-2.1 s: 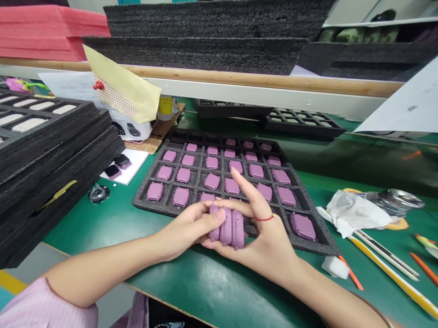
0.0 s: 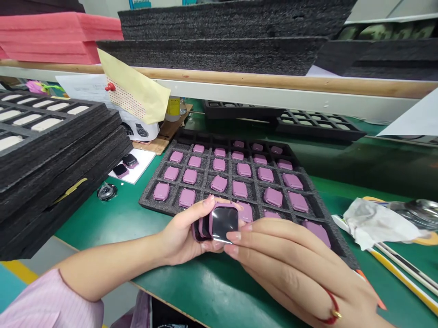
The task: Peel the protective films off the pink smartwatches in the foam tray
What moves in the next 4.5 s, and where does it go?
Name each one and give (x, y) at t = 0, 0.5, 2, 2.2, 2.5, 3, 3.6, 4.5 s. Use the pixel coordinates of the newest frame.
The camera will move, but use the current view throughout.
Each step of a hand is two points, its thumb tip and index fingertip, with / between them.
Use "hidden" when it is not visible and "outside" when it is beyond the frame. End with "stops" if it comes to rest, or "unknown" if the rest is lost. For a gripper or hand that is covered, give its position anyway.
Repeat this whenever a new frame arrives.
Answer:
pink smartwatch: (224, 223) (226, 227) (261, 194) stops
pink smartwatch: (207, 225) (208, 225) (211, 218) (214, 218) (220, 219) (229, 221) (224, 220) (226, 226)
pink smartwatch: (198, 230) (199, 230) hidden hidden hidden (207, 222) (206, 229) (205, 232)
left hand: (219, 194)/(237, 210) (222, 195)/(232, 225) (221, 203)/(221, 212) unknown
right hand: (257, 258)/(230, 246) (220, 241)/(224, 206) (267, 207)/(266, 172) (340, 221)/(302, 191) (248, 230)/(254, 218) (228, 244)/(235, 233) (236, 227)/(245, 198) (247, 223)/(258, 181)

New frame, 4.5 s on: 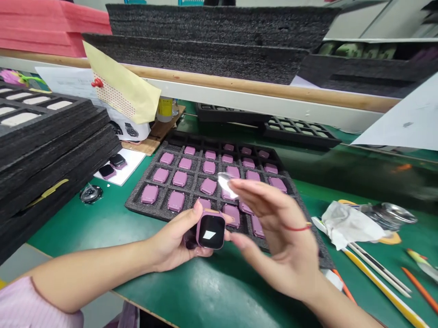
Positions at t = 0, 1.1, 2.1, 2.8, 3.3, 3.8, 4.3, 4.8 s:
pink smartwatch: (211, 231) (207, 237) (252, 199) stops
pink smartwatch: (191, 238) (193, 236) (208, 240) (212, 226) (214, 232) (212, 230) (214, 233) (213, 229)
clear protective film: hidden hidden hidden hidden (253, 200) (245, 251) (216, 230) hidden
left hand: (204, 199)/(227, 223) (211, 210)/(219, 233) (227, 218)/(224, 245) (212, 204)/(212, 227) (210, 202)/(229, 223) (209, 202)/(229, 222) (210, 201)/(229, 230) (212, 200)/(233, 220)
right hand: (232, 228)/(243, 187) (199, 250)/(204, 211) (244, 206)/(248, 191) (207, 248)/(221, 241) (261, 199)/(262, 213) (287, 304)/(243, 242) (222, 220)/(220, 214) (250, 193)/(255, 173)

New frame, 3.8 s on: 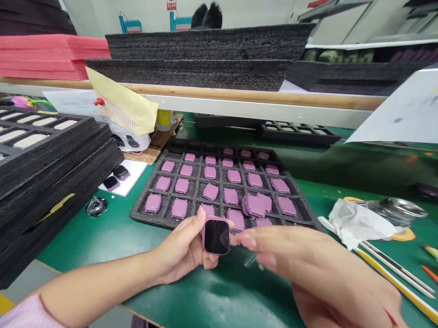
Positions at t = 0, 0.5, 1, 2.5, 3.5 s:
pink smartwatch: (216, 236) (218, 239) (216, 235) (220, 243) (254, 204)
clear protective film: (249, 256) (219, 236) hidden hidden hidden
left hand: (211, 208)/(233, 227) (212, 207)/(233, 235) (213, 206)/(236, 225) (212, 210)/(226, 235) (229, 223)/(224, 245)
right hand: (294, 308)/(247, 247) (225, 225)/(222, 220) (250, 197)/(253, 178) (208, 254)/(208, 219) (246, 214)/(237, 192)

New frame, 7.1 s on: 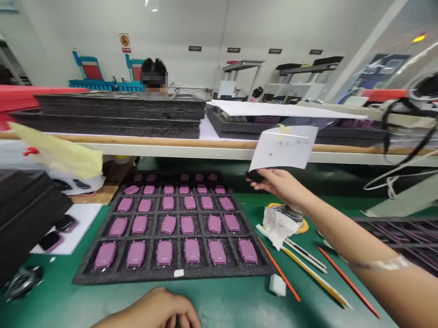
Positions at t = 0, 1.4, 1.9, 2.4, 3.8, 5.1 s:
pink smartwatch: (255, 176) (162, 273) (163, 274) (161, 279) (164, 276) (162, 283)
left hand: outside (165, 280)/(173, 256) (175, 295)/(173, 253) (172, 295)/(170, 251) (173, 299)/(176, 266) (151, 282)/(178, 276)
right hand: (250, 166)/(246, 175) (167, 279)/(151, 255) (167, 280)/(152, 262) (165, 287)/(149, 271) (165, 287)/(161, 242) (179, 265)/(175, 278)

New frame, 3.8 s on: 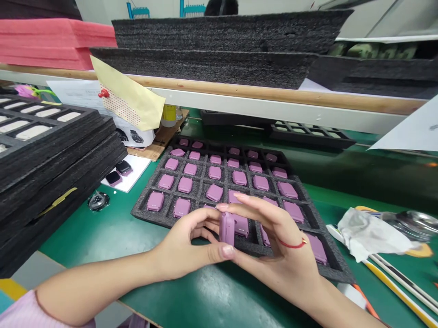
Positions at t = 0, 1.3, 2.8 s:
clear protective film: hidden (236, 226) (232, 243)
left hand: (243, 254)/(234, 227) (223, 230)/(245, 235) (226, 242)/(238, 231)
right hand: (223, 241)/(237, 195) (259, 225)/(261, 235) (216, 254)/(219, 212)

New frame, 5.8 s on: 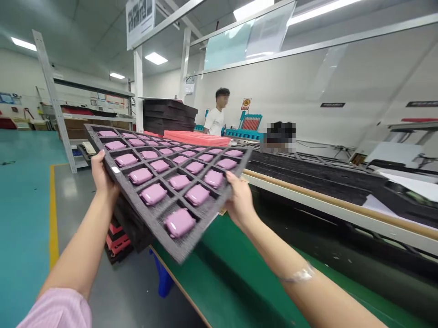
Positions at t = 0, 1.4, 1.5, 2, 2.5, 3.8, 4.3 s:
black foam tray of pink smartwatches: (168, 170) (173, 161) (173, 161) (176, 166) (208, 161) (208, 161) hidden
left hand: (100, 149)/(114, 144) (170, 176)/(172, 166) (201, 182)/(204, 175) (196, 178)/(198, 165) (234, 169)/(225, 161) (282, 247)/(282, 230) unknown
right hand: (225, 169)/(218, 169) (246, 304)/(240, 308) (238, 294)/(233, 297) (232, 287)/(235, 289) (237, 293)/(236, 292) (258, 314)/(255, 317) unknown

